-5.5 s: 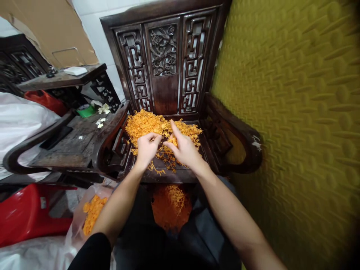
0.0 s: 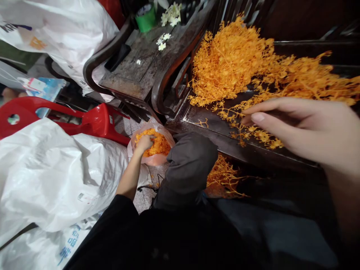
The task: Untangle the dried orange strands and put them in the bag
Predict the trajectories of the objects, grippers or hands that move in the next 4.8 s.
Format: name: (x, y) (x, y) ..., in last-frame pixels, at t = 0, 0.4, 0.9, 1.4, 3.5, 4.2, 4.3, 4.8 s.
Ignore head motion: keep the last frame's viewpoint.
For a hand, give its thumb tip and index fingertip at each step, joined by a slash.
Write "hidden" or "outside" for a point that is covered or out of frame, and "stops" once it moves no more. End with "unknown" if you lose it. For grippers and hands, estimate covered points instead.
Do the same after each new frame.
tangled clump of orange strands: (301, 86) (305, 93) (305, 89) outside (299, 105) outside stops
left hand: (151, 142)/(154, 140) (198, 121)/(193, 119) (252, 94)/(250, 92) (348, 11)/outside (279, 114)/(270, 98) outside outside outside/(359, 100)
right hand: (255, 116)/(249, 113) (260, 127)/(262, 120) (315, 99)/(303, 97) unknown

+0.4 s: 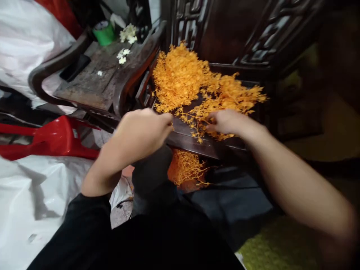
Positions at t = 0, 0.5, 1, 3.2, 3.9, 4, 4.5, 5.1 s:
tangled clump of orange strands: (226, 101) (226, 98) (266, 62) (227, 109) (241, 100) stops
branching orange sprig: hidden hidden hidden hidden (227, 7) (249, 13) (261, 90) (215, 124)
left hand: (159, 128)/(157, 126) (198, 102)/(198, 101) (227, 55)/(217, 39) (217, 116)/(211, 105) (233, 38)/(228, 47) (236, 48)/(233, 59) (264, 95)/(242, 107) (242, 114)/(222, 120)
right hand: (208, 127)/(209, 121) (233, 105)/(228, 103) (354, 7)/(341, 4) unknown

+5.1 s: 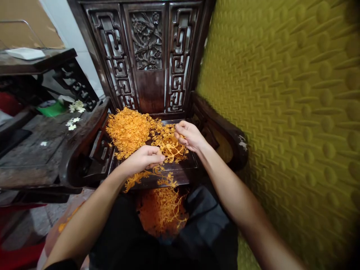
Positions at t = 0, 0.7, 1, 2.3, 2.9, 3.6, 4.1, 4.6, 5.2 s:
branching orange sprig: (155, 169) (155, 171) (152, 182) (124, 168) (124, 165) (126, 160) (133, 163) (140, 164) (152, 158)
left hand: (167, 158)/(159, 163) (166, 168)/(156, 171) (165, 183)/(156, 186) (145, 163)/(144, 165) (142, 150)/(139, 154) (138, 135)/(136, 141) (147, 145)/(146, 150) (157, 150)/(151, 157) (145, 131)/(147, 133)
right hand: (175, 123)/(177, 129) (154, 150)/(168, 153) (185, 110)/(190, 125) (165, 145)/(170, 150) (162, 155)/(165, 157) (135, 170)/(135, 171) (149, 178)/(141, 174) (193, 107)/(192, 115) (146, 150)/(150, 143)

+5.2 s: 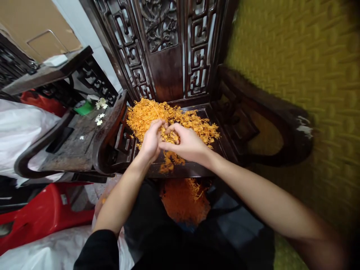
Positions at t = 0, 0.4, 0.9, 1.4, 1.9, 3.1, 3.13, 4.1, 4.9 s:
branching orange sprig: (170, 150) (177, 143) (169, 153) (177, 148) (165, 152) (169, 149) (170, 149) (166, 158) (152, 141)
left hand: (161, 121)/(163, 123) (173, 131)/(168, 126) (165, 135)/(160, 131) (176, 135)/(173, 133) (157, 118)/(154, 125) (155, 121)/(153, 127) (156, 120)/(154, 127) (168, 136)/(162, 138) (162, 134)/(142, 132)
right hand: (163, 141)/(167, 134) (177, 122)/(182, 128) (217, 95)/(220, 108) (172, 133)/(175, 132) (186, 130)/(188, 129) (210, 108)/(216, 111) (204, 110)/(211, 113) (229, 93)/(226, 101) (215, 101)/(212, 109)

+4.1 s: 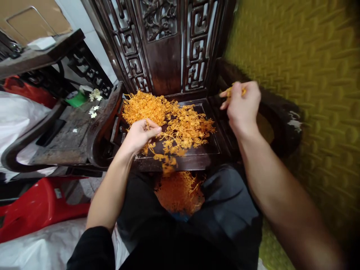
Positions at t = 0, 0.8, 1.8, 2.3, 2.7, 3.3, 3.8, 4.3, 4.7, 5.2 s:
branching orange sprig: (162, 150) (148, 132) (154, 128) (171, 139) (172, 137) (168, 133) (182, 161) (155, 141) (164, 135) (162, 132)
left hand: (165, 128)/(158, 130) (159, 125)/(138, 124) (149, 116)/(128, 120) (172, 132)/(168, 118) (168, 124)/(162, 127) (169, 119)/(163, 126) (179, 119)/(166, 126) (151, 111)/(144, 120) (160, 116)/(155, 113) (158, 113)/(153, 111)
right hand: (226, 85)/(224, 93) (212, 93)/(209, 102) (182, 123)/(180, 125) (170, 130)/(183, 139) (172, 132)/(179, 140) (169, 117)/(172, 118) (181, 107)/(187, 118) (197, 96)/(195, 107) (178, 111)/(173, 115) (163, 140)/(159, 134)

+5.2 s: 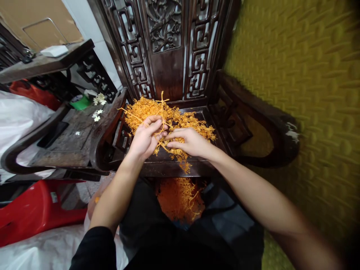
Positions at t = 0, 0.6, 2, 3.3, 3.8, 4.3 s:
branching orange sprig: (166, 139) (170, 134) (185, 137) (167, 144) (167, 136) (164, 130)
left hand: (164, 121)/(159, 119) (172, 140)/(170, 139) (176, 148)/(188, 147) (177, 129)/(172, 127) (174, 126)/(163, 128) (156, 117)/(152, 116)
right hand: (167, 146)/(162, 140) (175, 132)/(177, 134) (189, 120)/(189, 123) (176, 135)/(180, 124) (171, 132)/(180, 135) (179, 126)/(175, 123)

